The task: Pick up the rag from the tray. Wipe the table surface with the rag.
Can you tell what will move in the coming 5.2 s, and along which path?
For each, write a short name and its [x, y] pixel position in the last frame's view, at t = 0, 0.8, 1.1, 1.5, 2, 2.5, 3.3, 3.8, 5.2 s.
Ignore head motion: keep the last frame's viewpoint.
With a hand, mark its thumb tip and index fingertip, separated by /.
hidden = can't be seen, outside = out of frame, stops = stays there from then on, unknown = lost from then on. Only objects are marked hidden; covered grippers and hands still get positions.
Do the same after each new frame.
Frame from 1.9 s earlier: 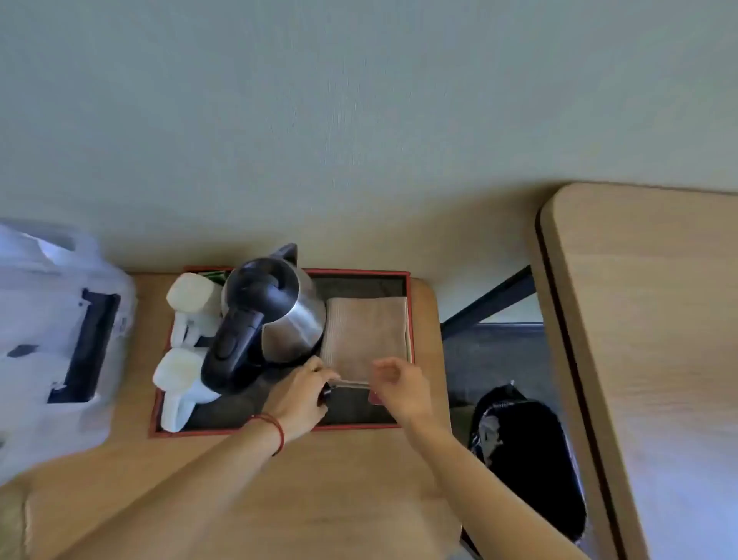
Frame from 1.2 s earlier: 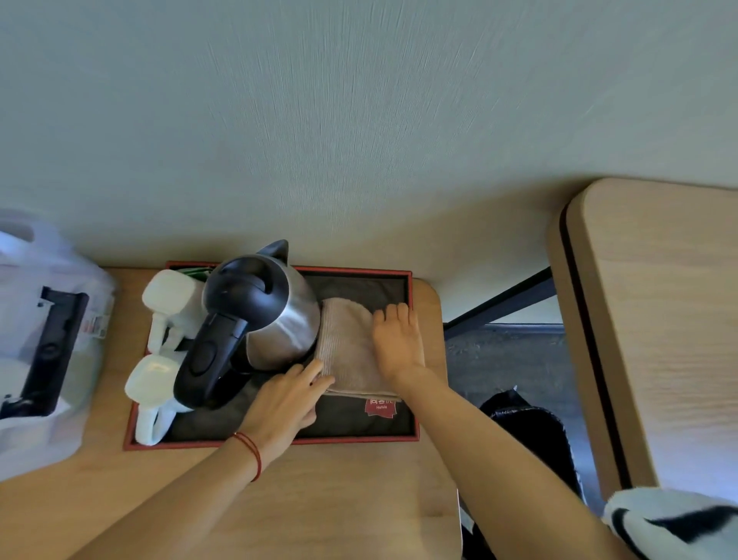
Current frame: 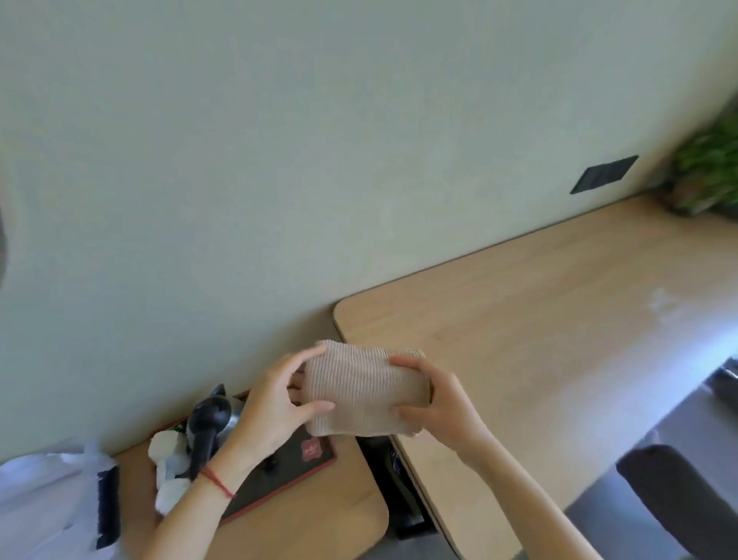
beige ribbed rag: [362, 390] [710, 355] [685, 339] [686, 332] [674, 309] [690, 328] [652, 313] [658, 280] [656, 281]
left hand: [334, 406]/[334, 352] [704, 365]/[674, 338] [676, 352]/[658, 343] [646, 354]/[643, 336] [644, 349]/[630, 327] [649, 344]/[626, 333] [646, 345]/[619, 337] [646, 343]/[615, 329] [624, 349]/[593, 336]
right hand: [394, 409]/[387, 363] [689, 349]/[700, 327] [671, 335]/[673, 308] [665, 351]/[652, 329] [663, 326]/[650, 307] [689, 351]/[670, 335] [638, 334]/[625, 316] [642, 290]/[632, 279] [639, 287]/[630, 276]

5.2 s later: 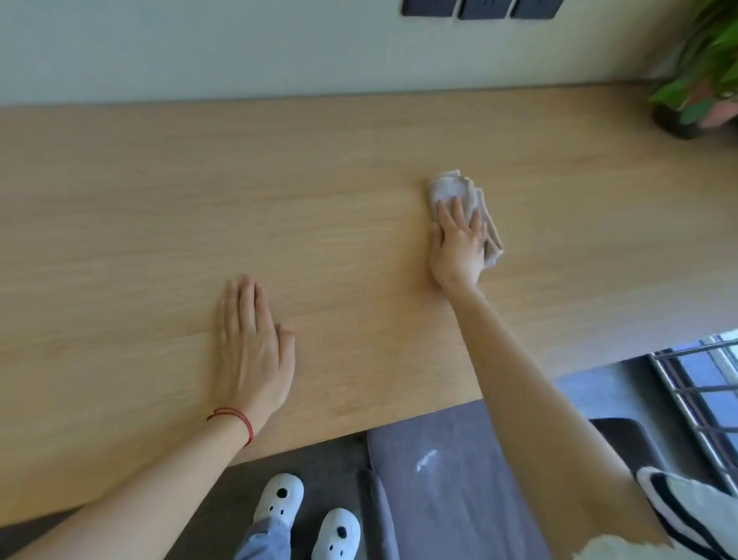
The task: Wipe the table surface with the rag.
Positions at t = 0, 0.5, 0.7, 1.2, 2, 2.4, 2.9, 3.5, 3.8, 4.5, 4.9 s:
beige ribbed rag: [465, 217] [387, 316] [392, 218] [390, 336] [523, 237] [398, 210] [415, 172] [578, 247] [503, 343] [528, 318] [568, 235]
left hand: [281, 322]/[253, 284] [271, 324]/[262, 293] [274, 316]/[256, 286] [265, 337]/[255, 302] [318, 302]/[318, 258] [331, 294]/[335, 259] [331, 291]/[337, 255] [332, 295]/[337, 257] [335, 294]/[337, 255] stops
right hand: [439, 223]/[442, 201] [385, 351]/[367, 319] [369, 230]/[368, 211] [387, 369]/[368, 340] [509, 250]/[504, 227] [390, 235]/[377, 212] [392, 188]/[388, 166] [556, 256]/[554, 236] [521, 375]/[490, 349] [529, 348]/[514, 312] [545, 244]/[545, 221]

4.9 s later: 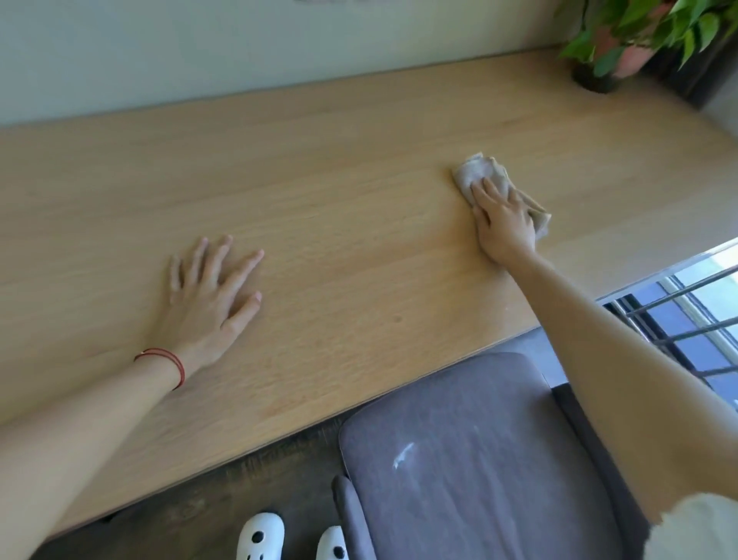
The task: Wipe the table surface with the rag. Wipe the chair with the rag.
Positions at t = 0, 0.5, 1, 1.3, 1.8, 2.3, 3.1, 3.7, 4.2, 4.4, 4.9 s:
beige ribbed rag: [498, 195] [383, 311] [502, 525] [464, 542] [421, 472] [402, 491] [404, 499] [417, 449] [421, 452] [425, 498] [428, 520]
left hand: [257, 292]/[258, 251] [254, 288]/[256, 255] [370, 517]/[378, 504] [369, 512]/[352, 493] [364, 512]/[358, 500] [365, 512]/[359, 502] [364, 512]/[360, 501] [371, 532]/[341, 529] [371, 529]/[348, 535] [369, 530]/[345, 536] [375, 537]/[343, 538]
right hand: [477, 208]/[475, 186] [369, 346]/[352, 317] [514, 506]/[510, 485] [462, 521]/[470, 505] [422, 487]/[399, 460] [402, 511]/[377, 487] [408, 520]/[382, 493] [427, 473]/[400, 447] [428, 471]/[402, 448] [441, 521]/[411, 501] [448, 545]/[416, 519]

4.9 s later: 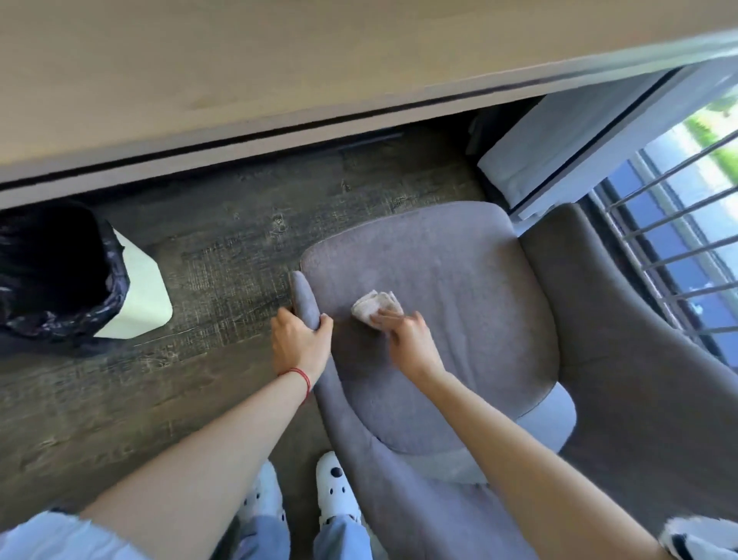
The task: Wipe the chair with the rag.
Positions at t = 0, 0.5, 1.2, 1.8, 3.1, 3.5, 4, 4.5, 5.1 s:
beige ribbed rag: [381, 313] outside outside outside outside outside outside outside outside
left hand: [326, 314]/[296, 319] [511, 523]/[513, 499] outside outside outside outside outside outside outside
right hand: [397, 332]/[369, 313] outside outside outside outside outside outside outside outside

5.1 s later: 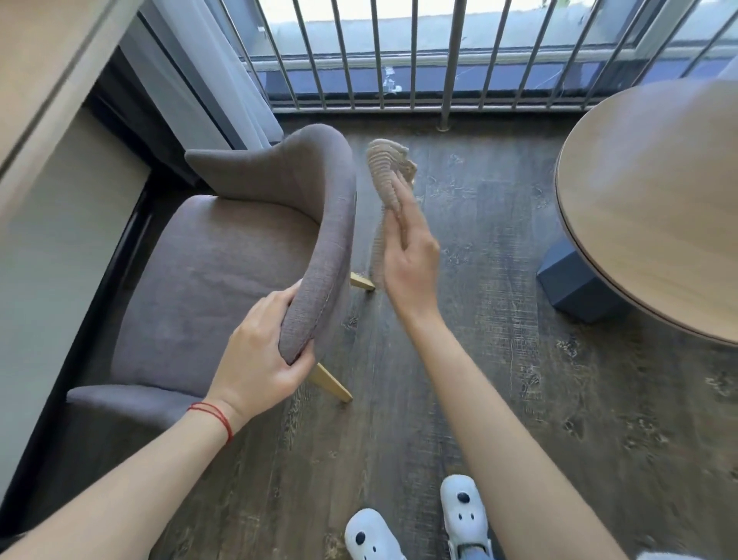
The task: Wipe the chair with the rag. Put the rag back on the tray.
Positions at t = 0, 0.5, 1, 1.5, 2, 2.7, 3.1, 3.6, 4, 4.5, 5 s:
beige ribbed rag: [387, 199] [345, 301] [359, 297] hidden hidden hidden hidden hidden hidden outside outside
right hand: [388, 214]/[391, 183] [337, 314]/[346, 274] [365, 287]/[365, 257] unknown

